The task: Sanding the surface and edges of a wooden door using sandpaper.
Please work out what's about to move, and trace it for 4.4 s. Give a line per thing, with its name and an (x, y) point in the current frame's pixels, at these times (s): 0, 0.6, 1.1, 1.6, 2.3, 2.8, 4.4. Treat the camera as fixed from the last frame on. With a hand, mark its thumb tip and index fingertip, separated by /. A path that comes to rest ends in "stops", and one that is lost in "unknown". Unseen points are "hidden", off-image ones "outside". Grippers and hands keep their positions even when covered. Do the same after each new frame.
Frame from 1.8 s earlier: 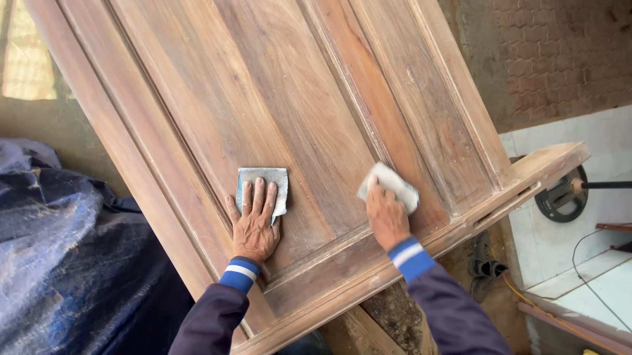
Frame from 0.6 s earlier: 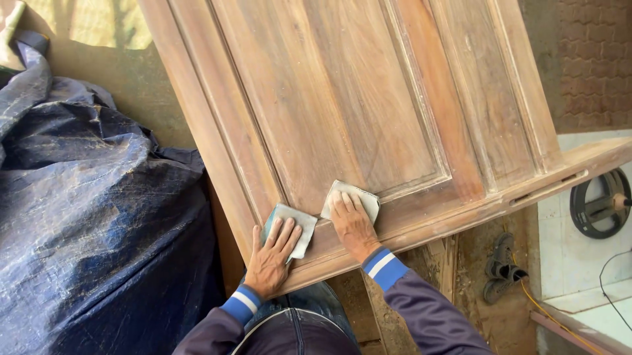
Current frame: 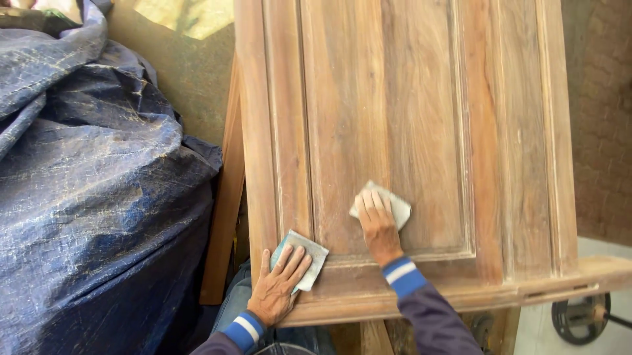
folded grey sandpaper with blue edge: (299, 260) (288, 258) (285, 262) (284, 274) (283, 278) (282, 279) (252, 210)
folded pale grey sandpaper: (380, 206) (344, 197) (333, 168) (311, 204) (295, 137) (284, 126) (305, 265)
left hand: (302, 288)/(308, 255) (298, 283)/(295, 251) (294, 288)/(292, 255) (288, 297)/(288, 272) (287, 298)/(288, 274) (287, 297)/(286, 275) (266, 228)/(262, 200)
right hand: (363, 215)/(360, 197) (328, 208)/(320, 199) (324, 185)/(317, 182) (301, 209)/(289, 203) (285, 163)/(282, 156) (273, 145)/(272, 143) (291, 276)/(286, 266)

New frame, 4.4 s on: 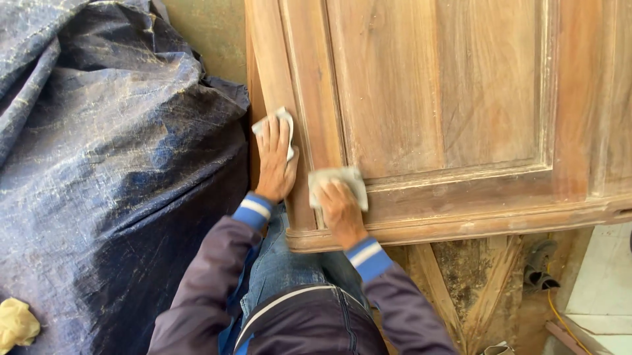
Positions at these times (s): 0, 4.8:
folded grey sandpaper with blue edge: (275, 132) outside
left hand: (293, 152)/(284, 120) (323, 6)/outside

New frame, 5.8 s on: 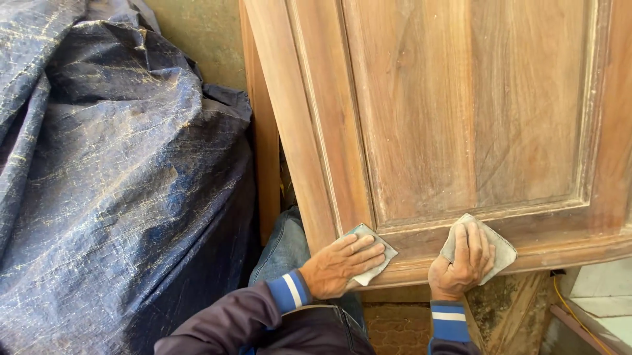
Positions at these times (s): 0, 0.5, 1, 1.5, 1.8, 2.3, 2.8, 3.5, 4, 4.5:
folded grey sandpaper with blue edge: (367, 253) (312, 208) (268, 65) (324, 272) (369, 266) (491, 241) (513, 227) (610, 207) (406, 231) (524, 231)
folded pale grey sandpaper: (479, 248) (477, 249) (473, 250) (473, 253) (478, 263) (582, 274) (548, 265) (611, 252) (450, 278) (527, 278)
left hand: (360, 272)/(384, 242) (328, 237)/(328, 194) (293, 90)/(271, 58) (332, 297)/(338, 264) (361, 289)/(386, 266) (457, 268)/(498, 253) (477, 253)/(528, 243) (572, 236)/(620, 228) (386, 248)/(426, 247) (500, 255)/(543, 243)
right hand: (452, 235)/(457, 224) (450, 236)/(455, 224) (449, 233)/(454, 222) (443, 237)/(450, 225) (454, 251)/(459, 235) (560, 267)/(572, 253) (528, 263)/(549, 251) (581, 244)/(612, 236) (435, 276)/(444, 264) (514, 278)/(551, 275)

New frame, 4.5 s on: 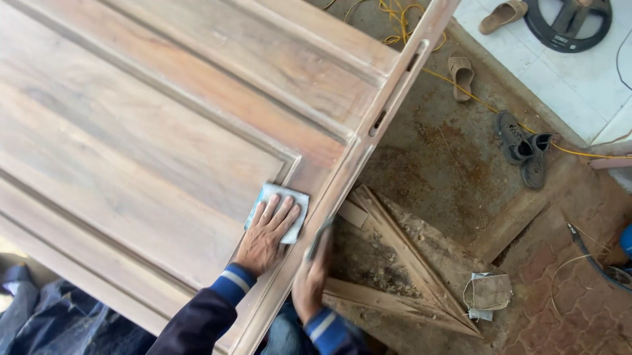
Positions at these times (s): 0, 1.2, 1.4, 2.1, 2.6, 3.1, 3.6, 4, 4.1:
folded grey sandpaper with blue edge: (279, 212) (277, 214) (251, 246) (220, 314) (224, 313) (299, 176) (252, 266) outside outside
folded pale grey sandpaper: (321, 237) (305, 241) (295, 270) (316, 240) (334, 210) (318, 181) (320, 185) outside (263, 320)
left hand: (291, 240)/(299, 206) (286, 245)/(290, 209) (251, 274)/(266, 244) (230, 336)/(228, 306) (230, 334)/(238, 308) (311, 200)/(320, 176) (255, 289)/(269, 265) outside outside/(204, 354)
right hand: (317, 244)/(331, 219) (298, 255)/(298, 233) (293, 269)/(286, 262) (300, 253)/(297, 255) (321, 222)/(314, 216) (311, 181)/(310, 173) (310, 198)/(308, 186) outside (263, 332)/(246, 331)

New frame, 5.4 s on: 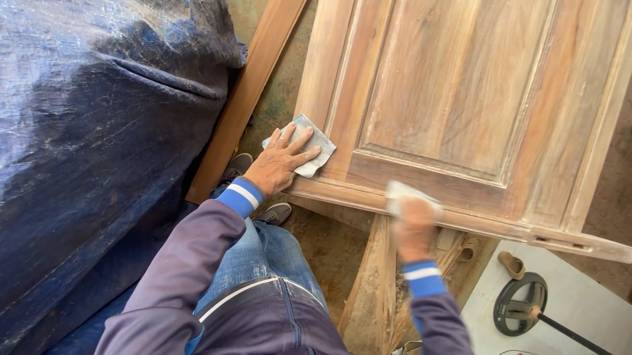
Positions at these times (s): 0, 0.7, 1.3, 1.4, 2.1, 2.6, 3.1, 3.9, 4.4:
folded grey sandpaper with blue edge: (301, 145) (303, 143) (282, 126) (268, 126) (240, 149) (400, 179) (405, 191) (406, 189) (408, 186)
folded pale grey sandpaper: (413, 201) (319, 192) (298, 169) (295, 166) (319, 187) (400, 257) (355, 213) (293, 209) (298, 206)
left hand: (287, 169)/(318, 149) (297, 162)/(319, 148) (277, 156)/(285, 121) (265, 154)/(271, 123) (244, 177)/(243, 147) (379, 190)/(411, 183) (384, 206)/(414, 199) (386, 201)/(416, 195) (386, 199)/(417, 193)
right hand: (393, 203)/(393, 198) (314, 205)/(296, 190) (281, 180)/(269, 176) (279, 191)/(264, 178) (316, 203)/(295, 188) (407, 265)/(399, 253) (372, 211)/(361, 199) (320, 208)/(303, 202) (327, 209)/(318, 201)

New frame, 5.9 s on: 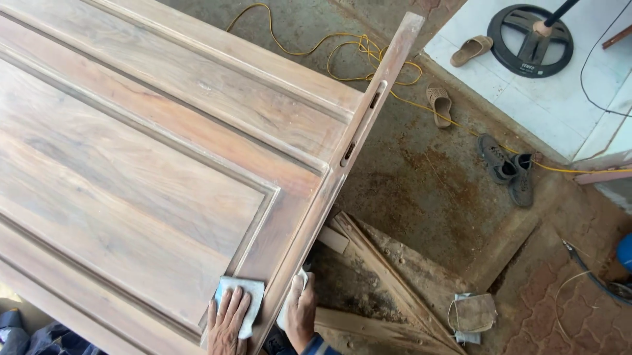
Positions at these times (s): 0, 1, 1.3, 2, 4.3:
folded grey sandpaper with blue edge: (238, 305) (239, 305) (239, 307) (241, 302) (427, 182)
folded pale grey sandpaper: (293, 298) (350, 192) (307, 278) (277, 338) hidden
left hand: (250, 324)/(245, 294) (251, 324)/(246, 295) (251, 325)/(247, 295) (252, 320)/(252, 291) (440, 179)/(411, 187)
right hand: (306, 274)/(299, 275) (355, 181)/(355, 177) (316, 254)/(315, 247) (278, 327)/(271, 321) unknown

